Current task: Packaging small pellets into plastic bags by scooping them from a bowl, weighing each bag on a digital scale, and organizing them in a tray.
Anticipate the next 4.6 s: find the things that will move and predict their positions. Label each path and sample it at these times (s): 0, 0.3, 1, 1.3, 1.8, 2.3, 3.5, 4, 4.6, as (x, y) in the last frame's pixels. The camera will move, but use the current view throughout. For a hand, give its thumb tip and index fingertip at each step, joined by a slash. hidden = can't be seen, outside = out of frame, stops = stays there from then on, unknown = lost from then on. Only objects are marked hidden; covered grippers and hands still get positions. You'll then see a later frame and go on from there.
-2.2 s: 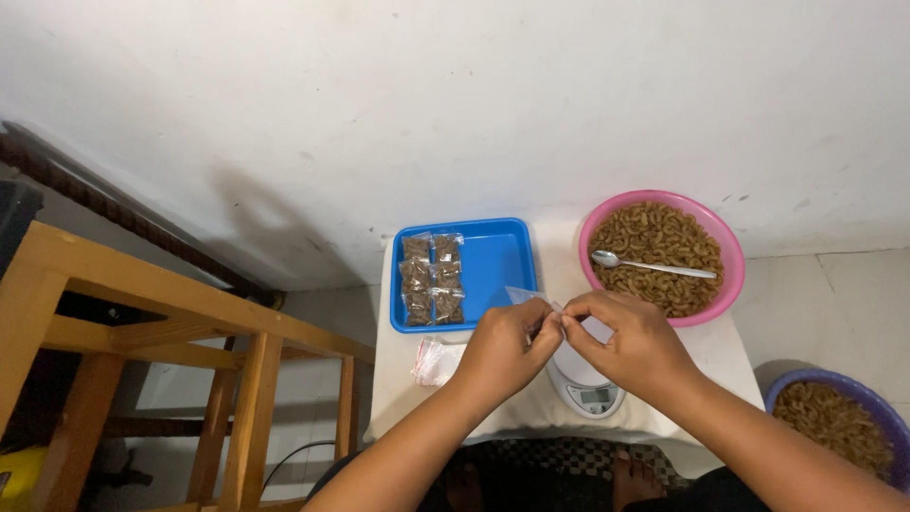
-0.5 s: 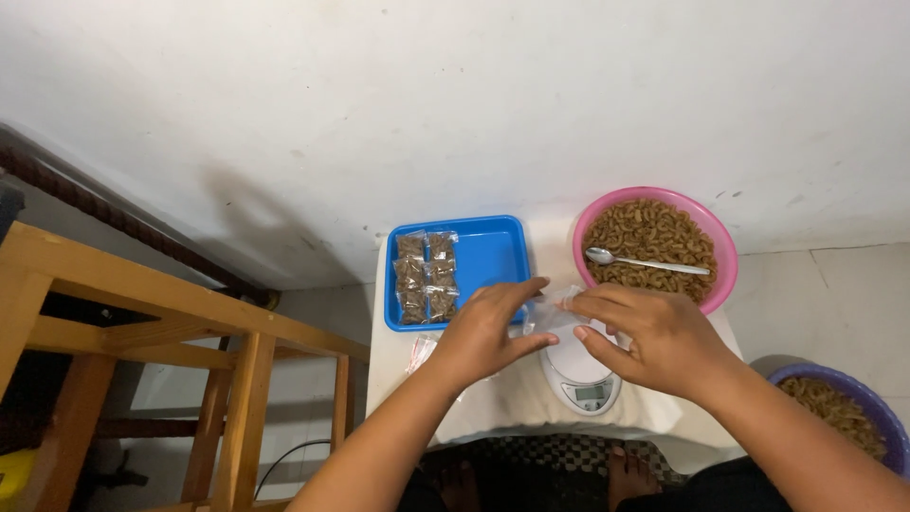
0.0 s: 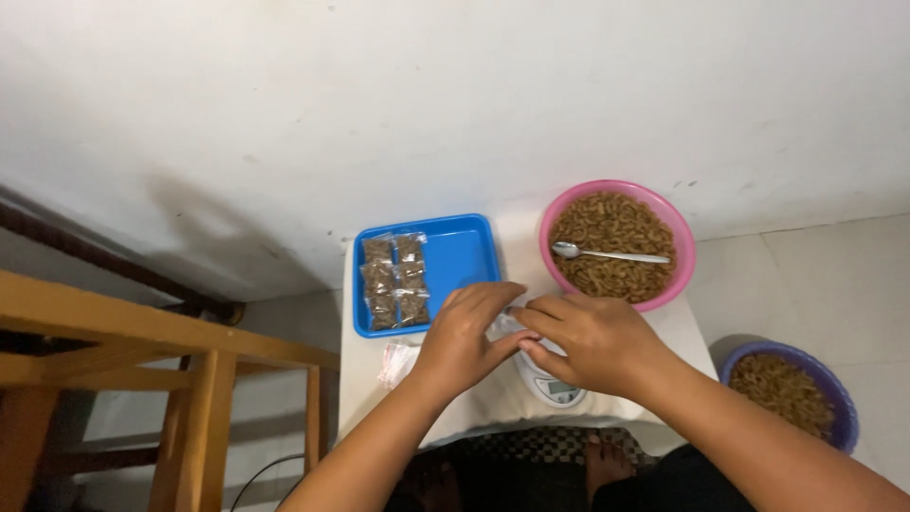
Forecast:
small clear zip bag: (509, 321) (509, 318) (510, 262) (510, 266) (493, 275) (496, 278) (498, 284) (505, 290) (498, 285)
long metal spoon: (610, 255) (610, 255) (609, 256) (610, 248) (609, 234) (610, 241) (622, 234) (599, 233) (615, 214)
left hand: (530, 339)/(524, 289) (530, 337)/(526, 288) (532, 280)/(508, 238) (531, 280)/(510, 244) (514, 291)/(495, 253) (514, 294)/(495, 255) (515, 304)/(499, 264) stops
right hand: (524, 345)/(520, 323) (524, 342)/(520, 321) (644, 266)/(653, 259) (638, 241)/(635, 239) (641, 222)/(628, 222) (647, 235)/(630, 236) (664, 224)/(647, 228) (651, 213)/(626, 220) (657, 206)/(636, 208)

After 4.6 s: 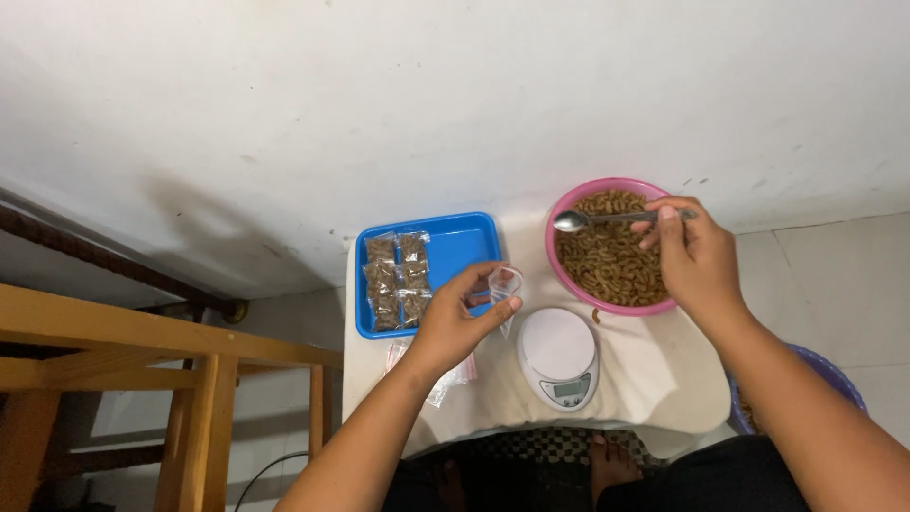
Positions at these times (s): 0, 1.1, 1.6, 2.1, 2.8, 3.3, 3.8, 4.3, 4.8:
long metal spoon: (624, 218) (622, 239) (633, 232) (624, 237) (629, 224) (586, 262) (637, 220) (621, 236) (622, 236)
right hand: (668, 209)/(646, 211) (661, 232)/(643, 235) (671, 221)/(655, 227) (662, 229)/(643, 232) (681, 209)/(655, 215) (627, 249)/(606, 253) (670, 212)/(656, 216) (656, 229)/(639, 232) (662, 229)/(643, 231)

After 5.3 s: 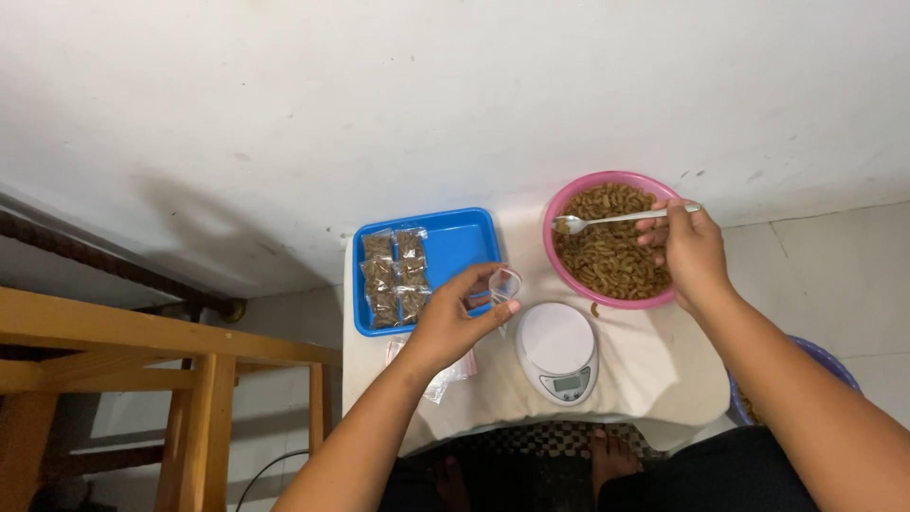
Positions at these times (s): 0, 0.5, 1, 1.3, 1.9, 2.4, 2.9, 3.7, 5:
long metal spoon: (628, 216) (578, 258) (627, 223) (611, 232) (613, 232) (617, 231) (619, 219) (627, 221) (625, 229)
right hand: (676, 206)/(652, 210) (623, 246)/(603, 251) (663, 212)/(647, 216) (646, 224)/(628, 227) (650, 226)/(633, 231) (660, 225)/(639, 229) (674, 202)/(648, 210) (665, 209)/(649, 213) (668, 218)/(648, 223)

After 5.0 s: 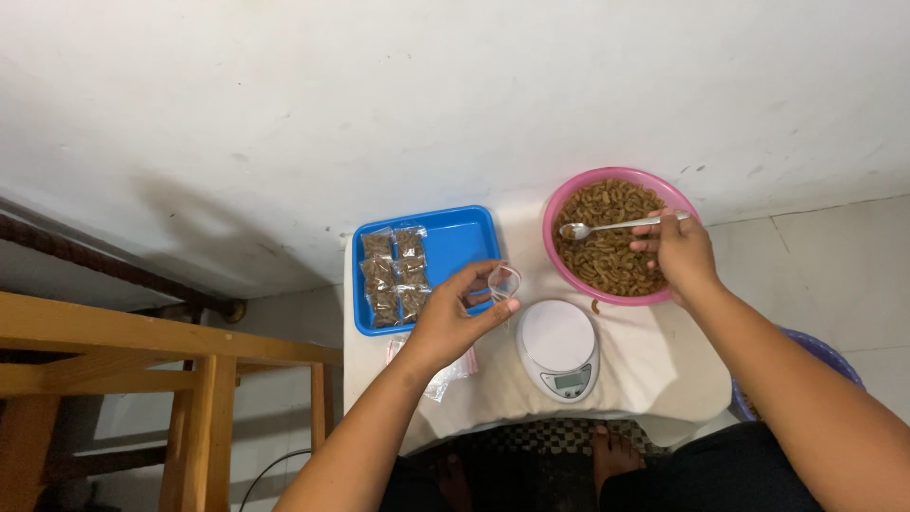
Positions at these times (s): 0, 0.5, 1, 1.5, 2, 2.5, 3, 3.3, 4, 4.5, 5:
long metal spoon: (624, 225) (602, 227) (608, 218) (609, 229) (621, 228) (625, 214) (574, 269) (622, 209) (621, 229) (617, 229) (632, 213)
right hand: (668, 214)/(647, 218) (660, 208)/(632, 215) (660, 208)/(633, 212) (641, 220)/(623, 223) (661, 220)/(642, 222) (675, 200)/(648, 205) (610, 259)/(591, 258) (665, 198)/(645, 202) (658, 220)/(641, 222) (654, 220)/(636, 224) (681, 200)/(656, 206)

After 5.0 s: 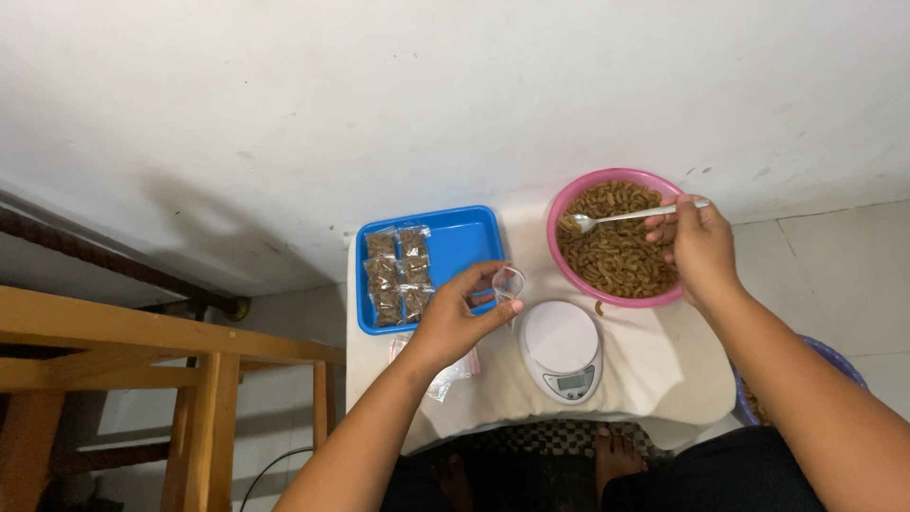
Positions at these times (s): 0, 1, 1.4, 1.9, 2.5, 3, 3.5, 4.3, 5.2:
long metal spoon: (637, 213) (631, 220) (620, 229) (625, 225) (611, 230) (616, 218) (614, 232) (633, 225) (628, 227)
right hand: (687, 201)/(662, 207) (665, 207)/(651, 212) (654, 218)/(636, 224) (668, 217)/(648, 219) (669, 207)/(641, 217) (664, 205)/(642, 212) (648, 220)/(630, 226) (672, 217)/(654, 219) (670, 216)/(649, 220)

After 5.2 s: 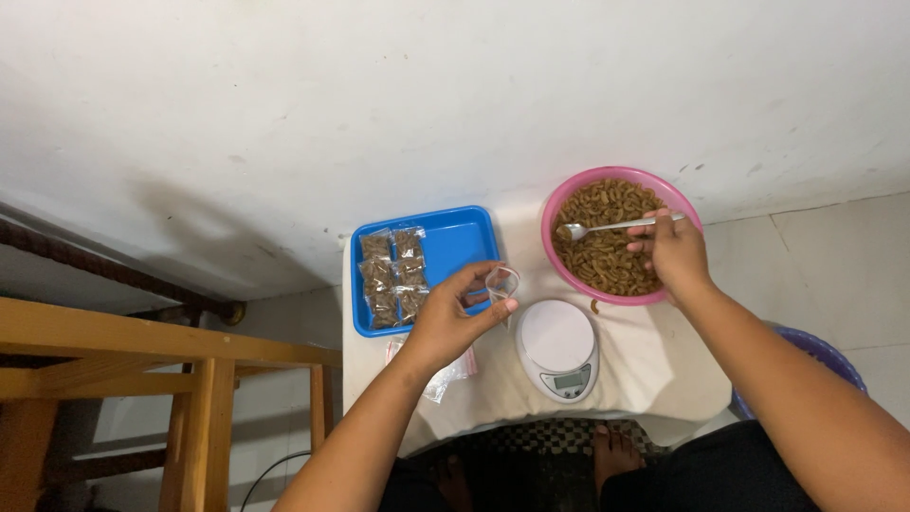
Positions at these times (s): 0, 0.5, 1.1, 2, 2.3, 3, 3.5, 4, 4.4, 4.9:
long metal spoon: (623, 225) (603, 226) (624, 214) (616, 227) (627, 215) (567, 262) (622, 218) (615, 226) (620, 227) (627, 218)
right hand: (664, 213)/(643, 217) (660, 206)/(633, 214) (665, 201)/(648, 206) (658, 217)/(639, 221) (672, 206)/(651, 209) (608, 253)/(588, 256) (657, 208)/(642, 213) (654, 217)/(635, 220) (657, 217)/(638, 222) (673, 209)/(652, 211)

